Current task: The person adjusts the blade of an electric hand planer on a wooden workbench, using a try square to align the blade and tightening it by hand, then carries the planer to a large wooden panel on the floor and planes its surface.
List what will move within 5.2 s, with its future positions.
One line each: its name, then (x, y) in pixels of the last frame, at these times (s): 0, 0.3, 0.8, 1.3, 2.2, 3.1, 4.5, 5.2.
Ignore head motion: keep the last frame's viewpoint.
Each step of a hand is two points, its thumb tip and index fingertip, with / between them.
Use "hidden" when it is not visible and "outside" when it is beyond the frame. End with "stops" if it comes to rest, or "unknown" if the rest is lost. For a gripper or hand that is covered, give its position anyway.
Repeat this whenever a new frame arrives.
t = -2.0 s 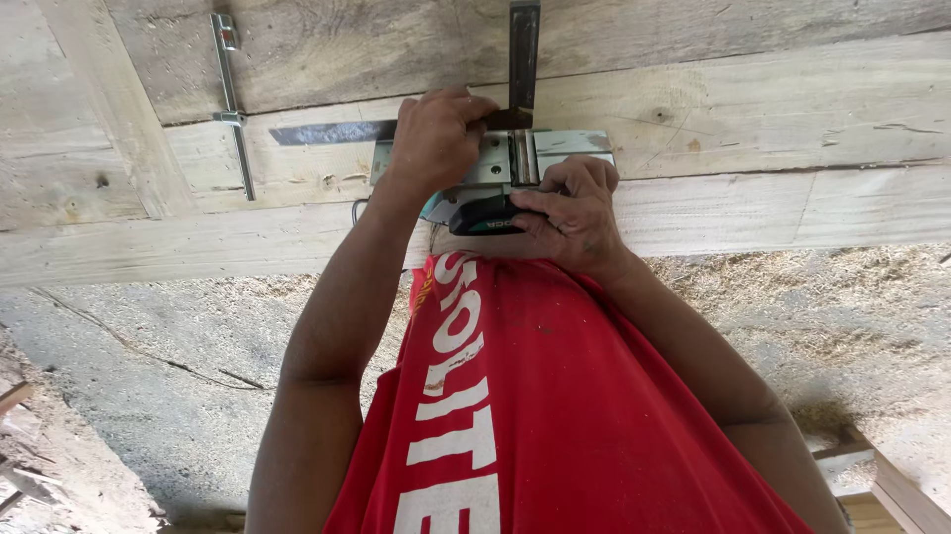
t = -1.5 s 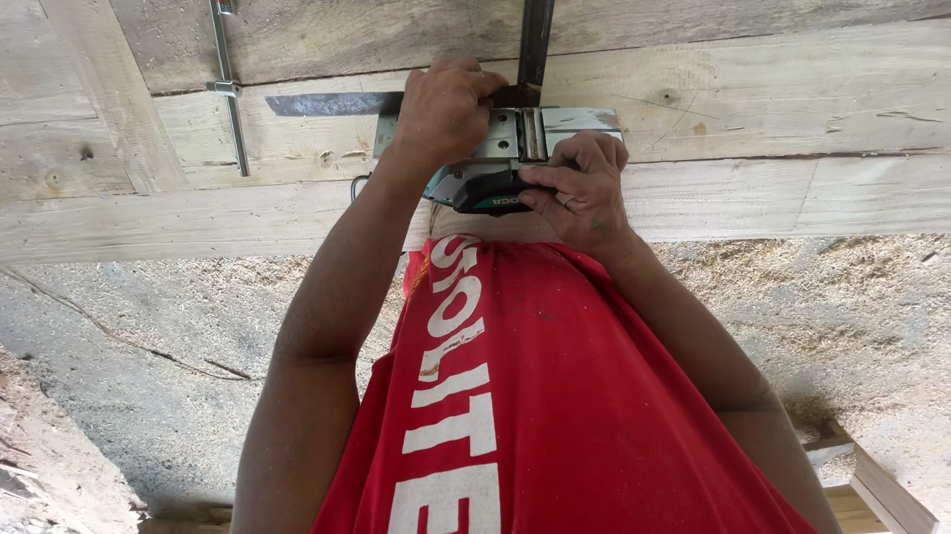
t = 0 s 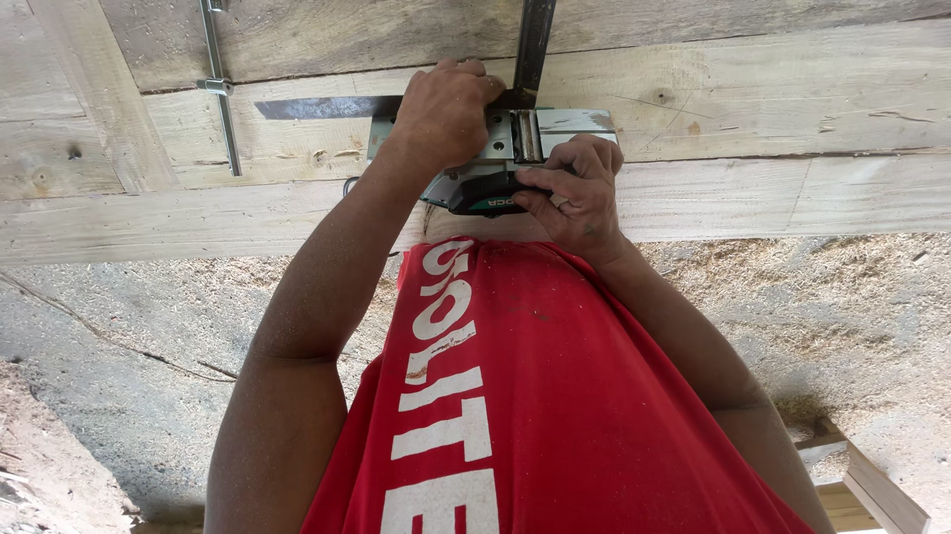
green electric hand planer: (498, 151) (501, 147) (503, 140) (503, 136) (504, 127) (504, 109) stops
metal try square: (386, 107) (389, 104) (391, 99) (395, 133) (396, 131) (378, 87) (399, 103) (396, 106)
left hand: (470, 112)/(498, 90) (483, 103)/(498, 86) (476, 102)/(500, 81) (495, 135)/(510, 116) (497, 137)/(508, 112) (477, 104)/(498, 92) (498, 107)/(513, 88) (496, 117)/(513, 92)
right hand: (512, 201)/(521, 177) (516, 197)/(524, 172) (515, 191)/(524, 167) (521, 183)/(527, 157) (521, 174)/(531, 149) (526, 160)/(534, 134) stops

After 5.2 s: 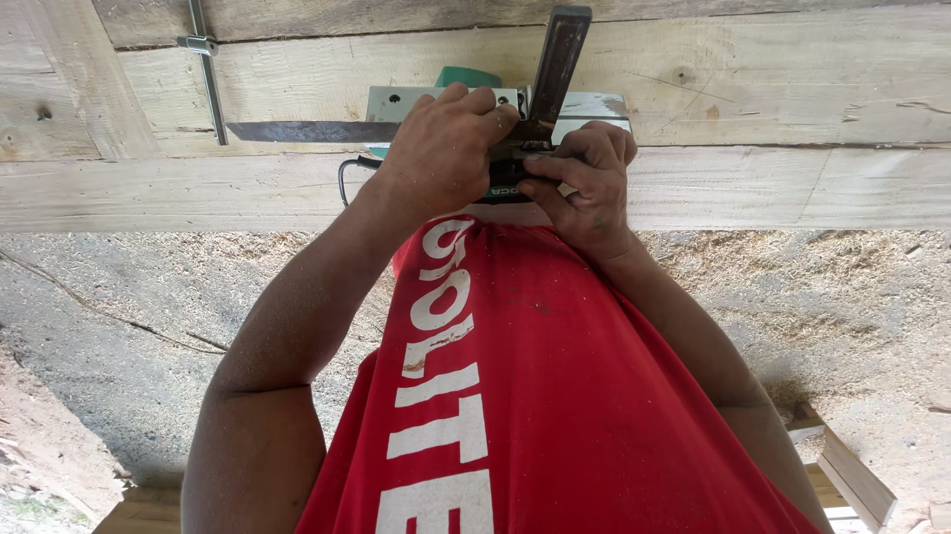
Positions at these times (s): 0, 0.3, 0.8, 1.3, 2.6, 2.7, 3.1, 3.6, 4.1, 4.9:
green electric hand planer: (501, 142) (500, 139) (502, 135) (503, 133) (489, 93) (489, 92) (488, 85) (484, 81) (471, 60) (476, 69)
metal try square: (380, 132) (380, 87) (387, 82) (387, 81) (378, 99) (379, 99) (379, 95) (369, 94) (325, 61) (315, 71)
left hand: (488, 147)/(507, 120) (479, 82)/(506, 64) (484, 76)/(514, 57) (485, 76)/(511, 56) (457, 63)/(475, 34) (457, 62)/(475, 33) (456, 54)/(472, 27) (441, 40)/(459, 19) outside outside
right hand: (518, 191)/(530, 167) (522, 190)/(530, 165) (521, 187)/(532, 162) (524, 187)/(534, 162) (535, 115)/(542, 109) (535, 115)/(541, 107) (531, 107)/(540, 99) (531, 115)/(541, 100) (530, 73)/(536, 59) (540, 101)/(544, 63)

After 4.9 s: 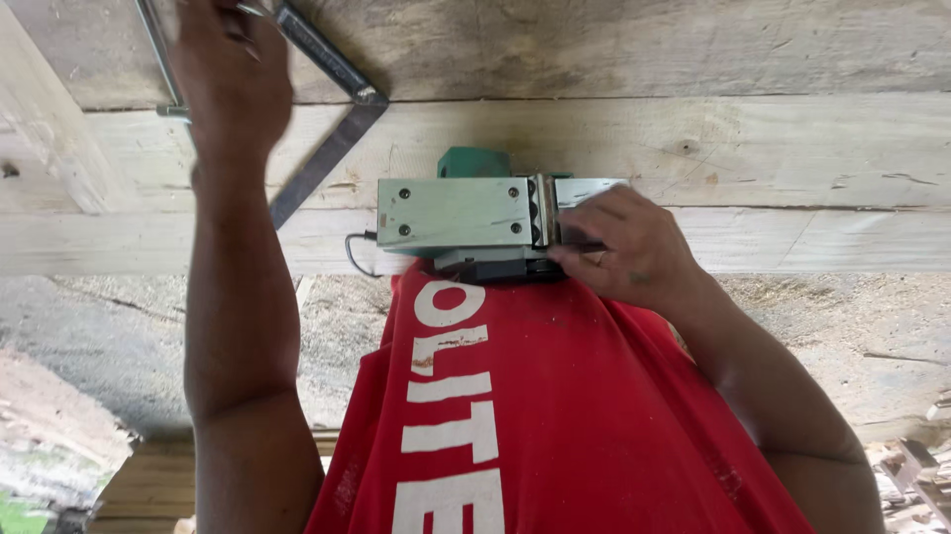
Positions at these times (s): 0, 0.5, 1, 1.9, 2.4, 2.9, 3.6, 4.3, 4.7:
green electric hand planer: (498, 217) (496, 216) (495, 214) (497, 210) (498, 209) (515, 215) (521, 218) (523, 205) (513, 208)
metal try square: (330, 153) (330, 153) (330, 153) (330, 153) (330, 153) (330, 153) (330, 153) (330, 153) (351, 142)
small metal socket with red band: (250, 15) (398, 95) (411, 104) (422, 119) (442, 120) (533, 143) (424, 100) (318, 58) (302, 71)
left hand: (259, 35)/(245, 7) (406, 106)/(389, 81) (419, 114)/(405, 90) (427, 131)/(419, 107) (450, 129)/(448, 100) (539, 145)/(525, 130) (564, 167)/(535, 164) (342, 48)/(309, 26) (365, 151)/(334, 135)
right hand: (558, 254)/(562, 215) (552, 248)/(541, 158) (550, 243)/(541, 138) (555, 236)/(559, 129) (557, 235)/(555, 137) (568, 240)/(561, 145) (568, 226)/(578, 124) (573, 254)/(581, 232) (566, 272)/(560, 258)

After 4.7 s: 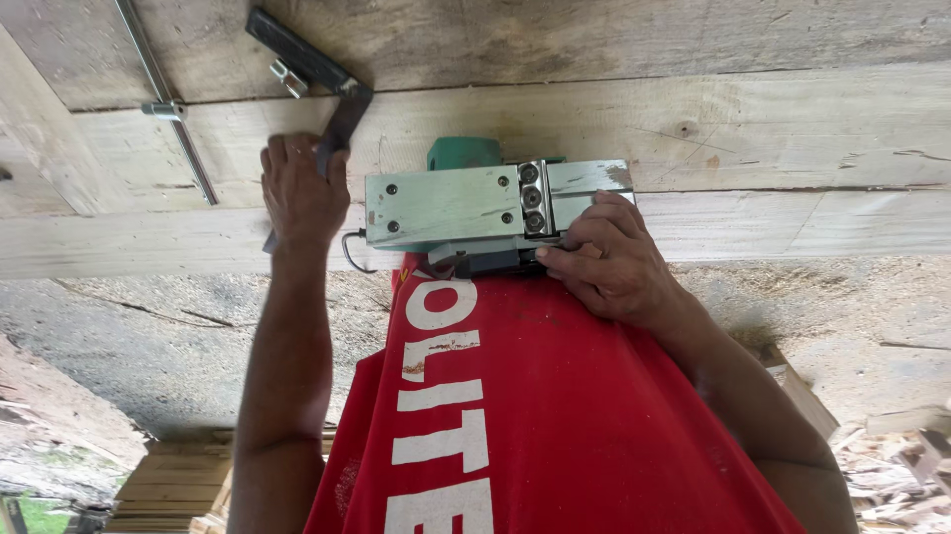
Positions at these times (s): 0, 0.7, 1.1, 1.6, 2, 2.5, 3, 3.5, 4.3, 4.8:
green electric hand planer: (493, 209) (494, 189) (489, 192) (488, 191) (489, 190) (487, 190) (488, 189) (485, 195) (505, 223) (503, 221)
metal try square: (331, 145) (333, 268) (337, 276) (338, 277) (332, 263) (331, 270) (143, 261) (343, 145) (391, 185) (372, 182)
left hand: (346, 154)/(313, 139) (342, 266)/(385, 269) (352, 271)/(403, 287) (364, 271)/(406, 284) (357, 275)/(386, 274) (351, 273)/(388, 274) (90, 229)/(83, 182) (364, 144)/(358, 133) (485, 174)/(505, 149) (478, 178)/(486, 150)
right hand: (551, 273)/(543, 259) (551, 247)/(555, 243) (549, 247)/(552, 245) (548, 250)/(548, 245) (546, 252)/(550, 246) (543, 246)/(547, 244) (549, 254)/(523, 243) (544, 257)/(530, 244) (551, 275)/(540, 262) (554, 284)/(544, 258)

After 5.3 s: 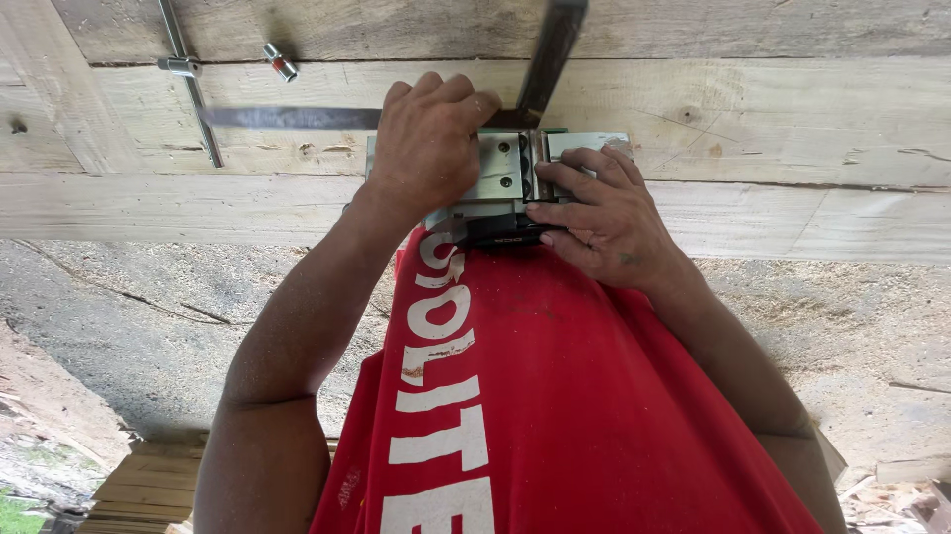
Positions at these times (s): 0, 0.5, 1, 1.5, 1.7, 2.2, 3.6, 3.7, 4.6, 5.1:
metal try square: (367, 119) (364, 121) (364, 129) (380, 143) (381, 132) (385, 135) (384, 134) (384, 134) (385, 132) (370, 129)
left hand: (461, 127)/(490, 106) (465, 128)/(488, 106) (462, 131)/(487, 110) (491, 122)/(500, 90) (490, 123)/(500, 108) (491, 130)/(502, 114) (490, 126)/(502, 114) (491, 126)/(504, 115) (486, 125)/(498, 115) (473, 126)/(491, 110)

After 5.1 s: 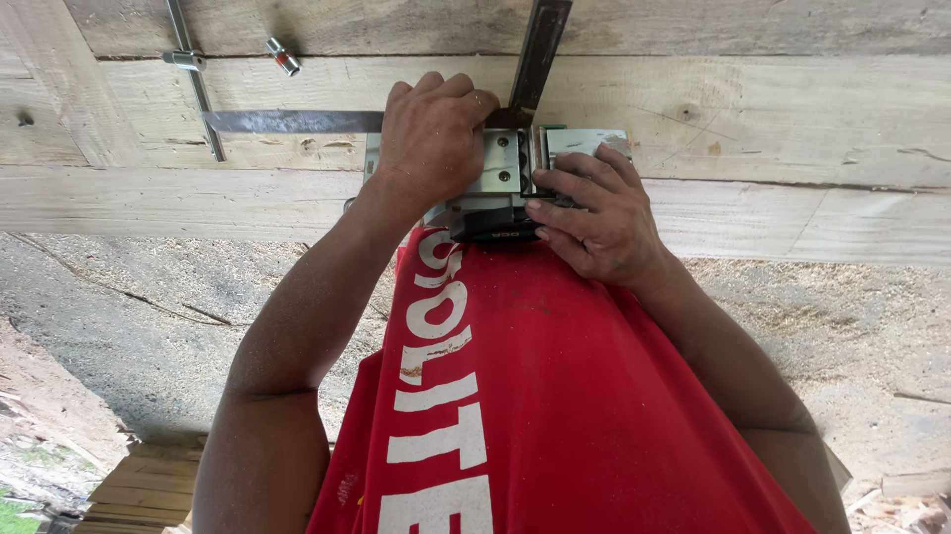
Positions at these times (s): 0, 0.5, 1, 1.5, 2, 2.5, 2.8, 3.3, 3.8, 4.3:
green electric hand planer: (498, 172) (498, 172) (496, 175) (495, 179) (496, 181) (495, 184) (496, 186) (493, 205) (490, 214) (491, 235)
metal try square: (369, 122) (372, 123) (383, 126) (383, 141) (383, 199) (382, 199) (384, 200) stops
left hand: (471, 120)/(489, 104) (480, 118)/(493, 107) (487, 123)/(503, 106) (486, 130)/(495, 116) (490, 193)/(504, 175) (491, 198)/(503, 177) stops
right hand: (539, 232)/(532, 211) (537, 233)/(530, 209) (537, 231)/(530, 212) (536, 236)/(528, 216) (539, 235)/(530, 217) (539, 234)/(532, 216) (541, 235)/(533, 218) (540, 242)/(531, 227) (535, 242)/(532, 228) (529, 255)/(554, 231)

